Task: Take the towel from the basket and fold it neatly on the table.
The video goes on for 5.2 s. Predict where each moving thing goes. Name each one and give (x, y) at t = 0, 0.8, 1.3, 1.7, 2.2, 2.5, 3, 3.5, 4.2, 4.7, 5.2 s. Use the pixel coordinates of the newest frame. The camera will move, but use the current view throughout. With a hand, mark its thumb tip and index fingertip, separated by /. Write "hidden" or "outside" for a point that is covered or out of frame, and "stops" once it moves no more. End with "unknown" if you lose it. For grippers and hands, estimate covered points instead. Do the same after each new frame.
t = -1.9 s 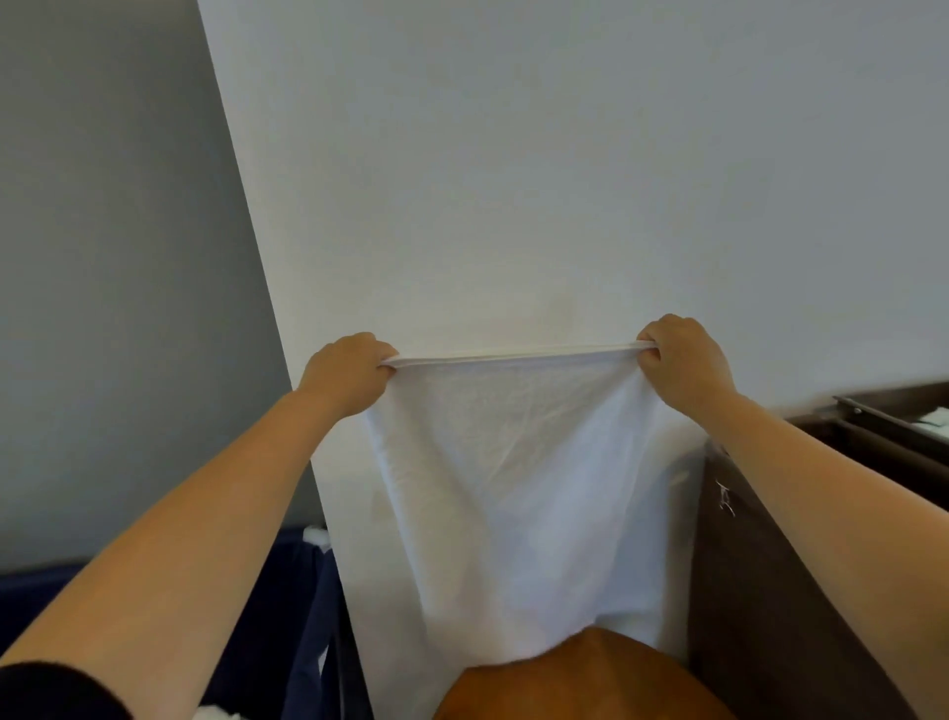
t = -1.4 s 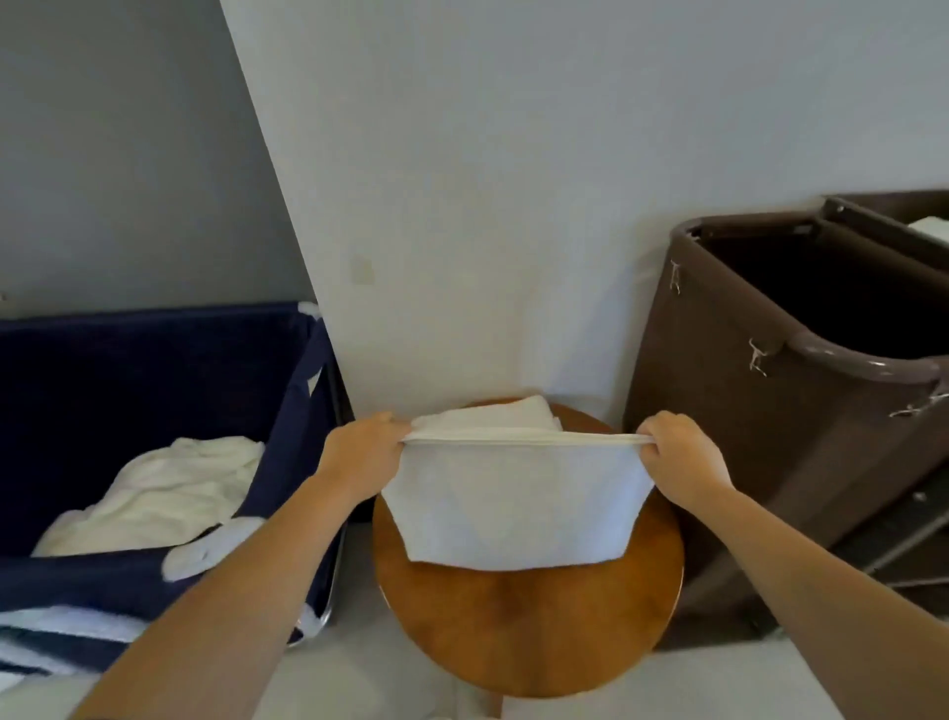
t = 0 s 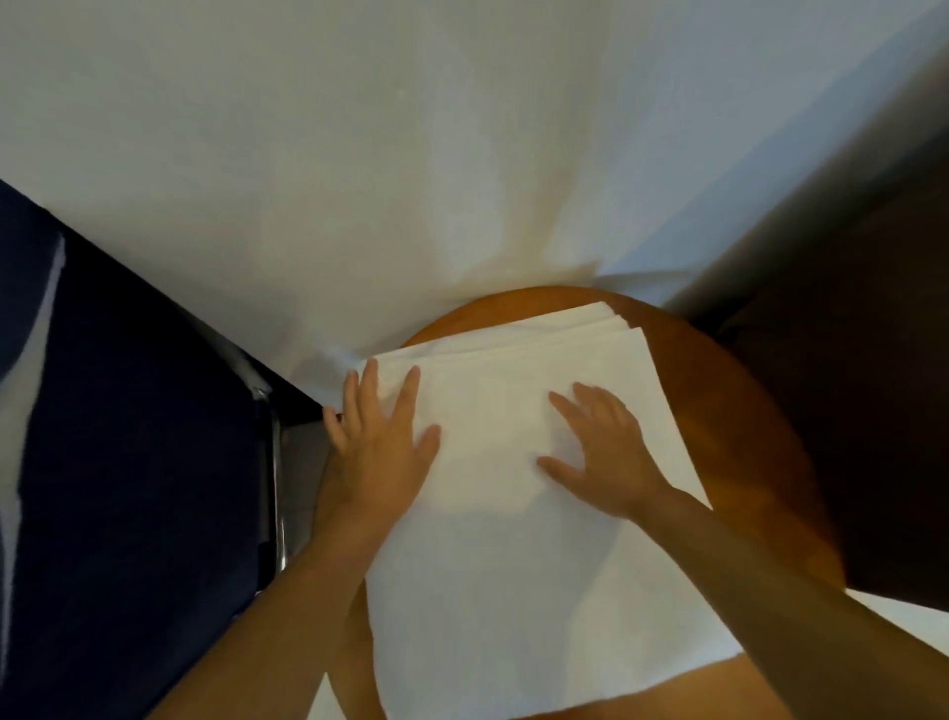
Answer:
folded white towel: (526, 520) (535, 464) (596, 504) stops
folded white towel: (534, 327) (529, 292) hidden hidden hidden hidden hidden hidden hidden hidden hidden
left hand: (434, 424)/(408, 372) (448, 388)/(429, 326) (78, 496)/(3, 383) outside outside outside outside outside unknown
right hand: (527, 456)/(549, 386) (523, 414)/(549, 348) (182, 500)/(184, 426) outside outside outside outside outside unknown

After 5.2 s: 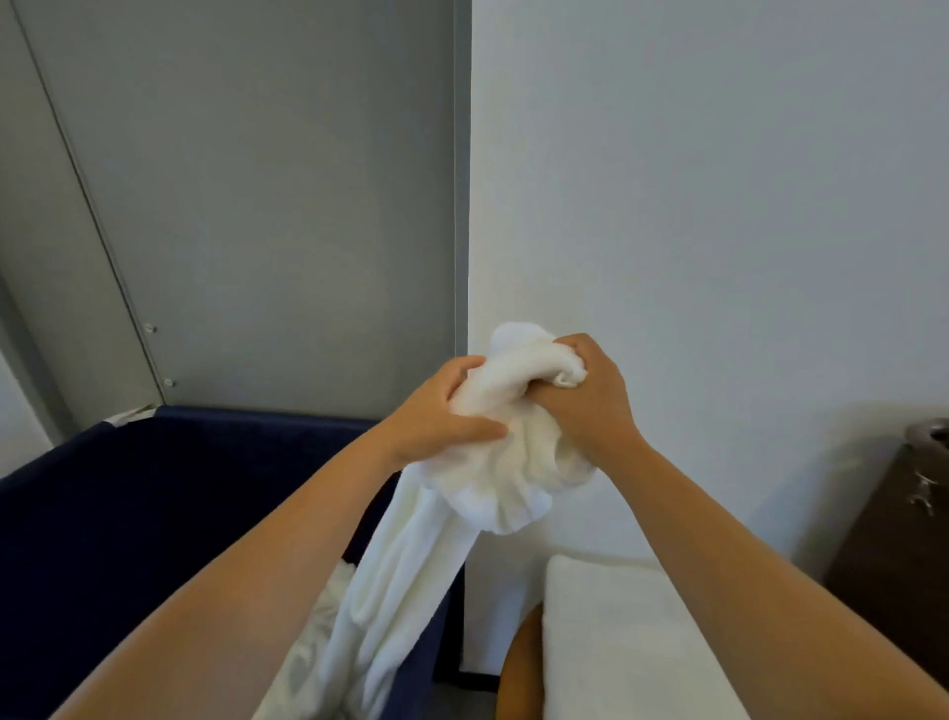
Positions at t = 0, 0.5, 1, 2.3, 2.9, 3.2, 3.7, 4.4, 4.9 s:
loose white towel: (482, 475) (489, 452) (665, 506) (757, 575) (693, 638) (711, 642) (695, 643) (682, 595) (683, 600)
left hand: (511, 432)/(498, 366) (465, 397)/(464, 409) (708, 384)/(695, 368) (835, 425)/(824, 419) (767, 553)/(744, 487) (772, 500)/(760, 495) (746, 507)/(739, 465) (726, 387)/(719, 396) (722, 428)/(721, 435)
right hand: (528, 377)/(544, 354) (580, 416)/(610, 397) (710, 414)/(725, 345) (939, 469)/(862, 463) (784, 495)/(816, 509) (769, 487)/(796, 494) (763, 500)/(801, 515) (803, 552)/(802, 548) (825, 504)/(876, 513)

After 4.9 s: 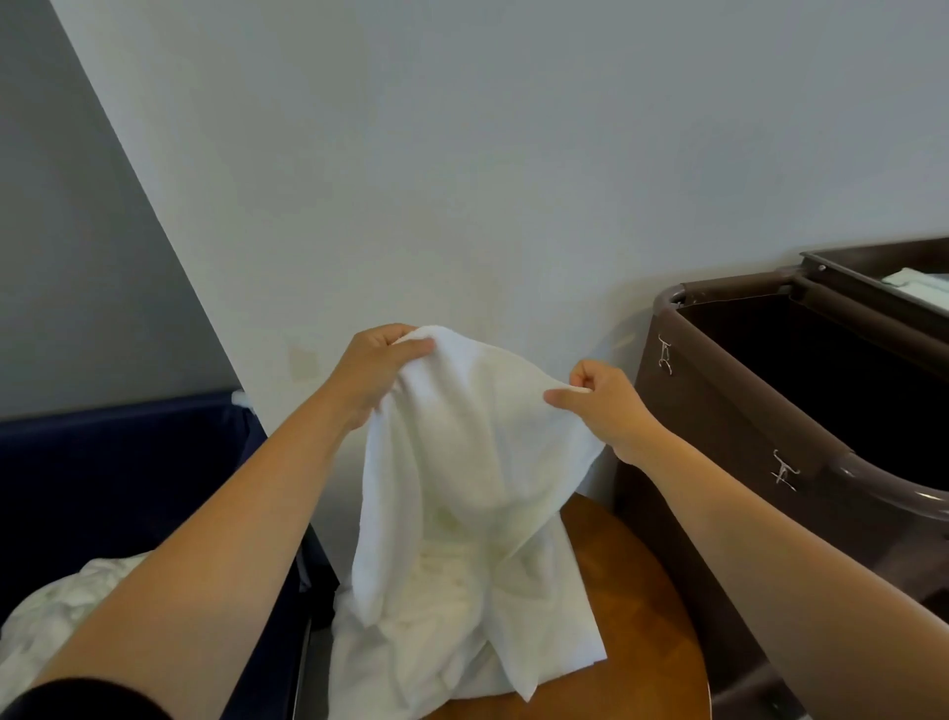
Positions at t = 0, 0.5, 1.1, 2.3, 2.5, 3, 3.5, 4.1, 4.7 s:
loose white towel: (460, 512) (465, 558) (455, 571) (465, 567) (452, 574) (462, 584) (473, 570) (466, 567) (480, 573)
left hand: (435, 340)/(439, 346) (475, 385)/(458, 389) (496, 373)/(483, 392) (441, 377)/(425, 419) (457, 349)/(462, 411) (497, 358)/(472, 410) (420, 393)/(389, 431) (451, 381)/(411, 422) (486, 442)/(466, 457)
right hand: (546, 394)/(580, 393) (480, 372)/(493, 389) (483, 392)/(489, 402) (470, 413)/(474, 368) (450, 397)/(485, 432) (455, 437)/(453, 424) (515, 406)/(521, 375) (521, 392)/(536, 395) (506, 385)/(524, 404)

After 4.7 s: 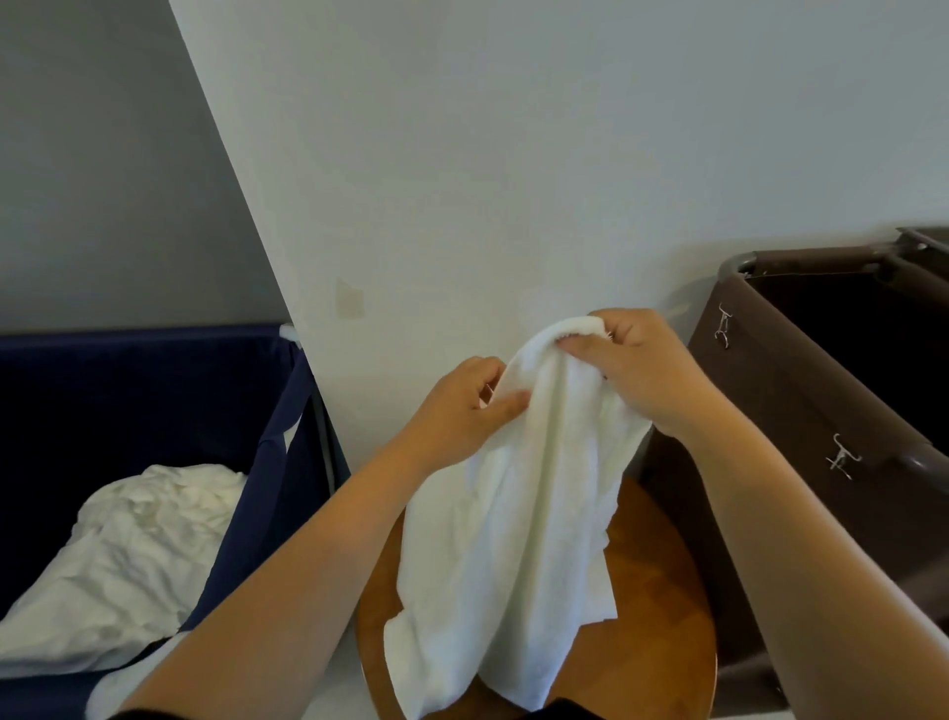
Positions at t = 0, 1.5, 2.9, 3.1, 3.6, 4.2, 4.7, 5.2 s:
loose white towel: (512, 512) (495, 589) (475, 542) (478, 549) (478, 557) (482, 554) (472, 478) (487, 345)
left hand: (529, 389)/(507, 403) (489, 432)/(483, 428) (395, 488)/(400, 487) (398, 487)/(406, 483) (409, 481)/(413, 484) (420, 507)/(401, 522) (423, 318)/(412, 332) (366, 121)/(344, 126)
right hand: (558, 331)/(574, 354) (495, 438)/(502, 446) (487, 483)/(505, 490) (489, 502)/(489, 520) (494, 496)/(494, 498) (503, 452)/(499, 456) (558, 310)/(544, 319) (572, 84)/(603, 100)

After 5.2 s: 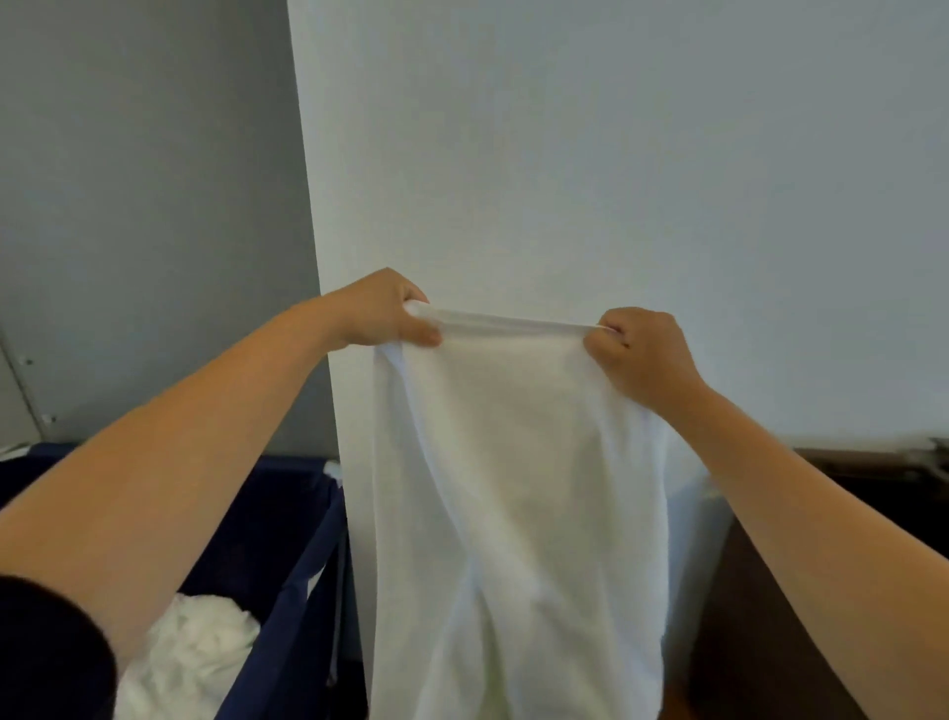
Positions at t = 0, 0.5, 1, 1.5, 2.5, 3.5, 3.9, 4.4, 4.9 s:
loose white towel: (519, 534) (545, 518) (521, 530) (520, 612) (514, 643) (509, 688) (509, 698) (508, 695) (497, 664)
left hand: (441, 342)/(424, 343) (424, 301)/(445, 284) (443, 283)/(406, 314) (517, 461)/(483, 452) (469, 461)/(425, 459) (497, 512)/(534, 465) (506, 503)/(489, 511) (515, 494)/(485, 491) (457, 454)/(444, 456)
right hand: (598, 336)/(623, 349) (576, 304)/(639, 322) (565, 333)/(617, 356) (501, 429)/(558, 440) (565, 472)/(600, 493) (505, 484)/(492, 486) (514, 528)/(524, 535) (555, 566)/(563, 592) (592, 498)/(569, 500)

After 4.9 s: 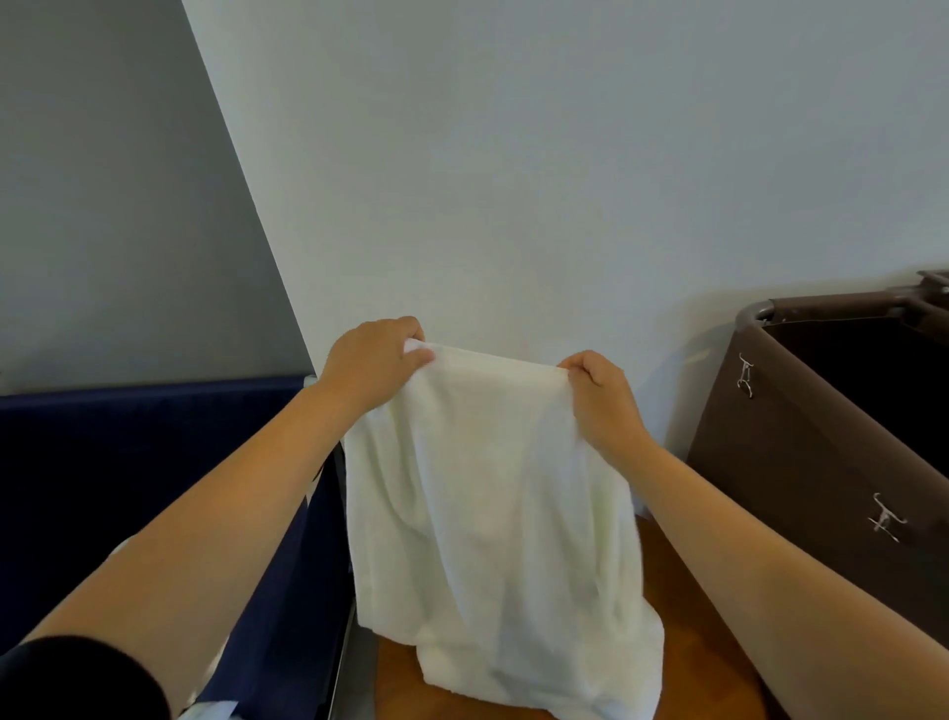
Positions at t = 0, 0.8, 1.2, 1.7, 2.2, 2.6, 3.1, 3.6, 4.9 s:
loose white towel: (497, 534) (520, 559) (514, 547) (513, 538) (505, 539) (502, 437) (492, 351) (487, 432) (469, 602)
left hand: (432, 341)/(418, 346) (518, 394)/(529, 369) (505, 357)/(471, 366) (485, 334)/(442, 341) (471, 371)/(422, 364) (421, 214)/(381, 241) (390, 58)/(344, 94) (414, 239)/(384, 235) (526, 588)/(508, 576)
right hand: (579, 368)/(556, 373) (481, 361)/(484, 383) (521, 407)/(529, 401) (544, 423)/(554, 416) (604, 394)/(604, 409) (609, 226)/(620, 244) (615, 118)/(681, 118) (575, 257)/(598, 255) (545, 586)/(544, 586)

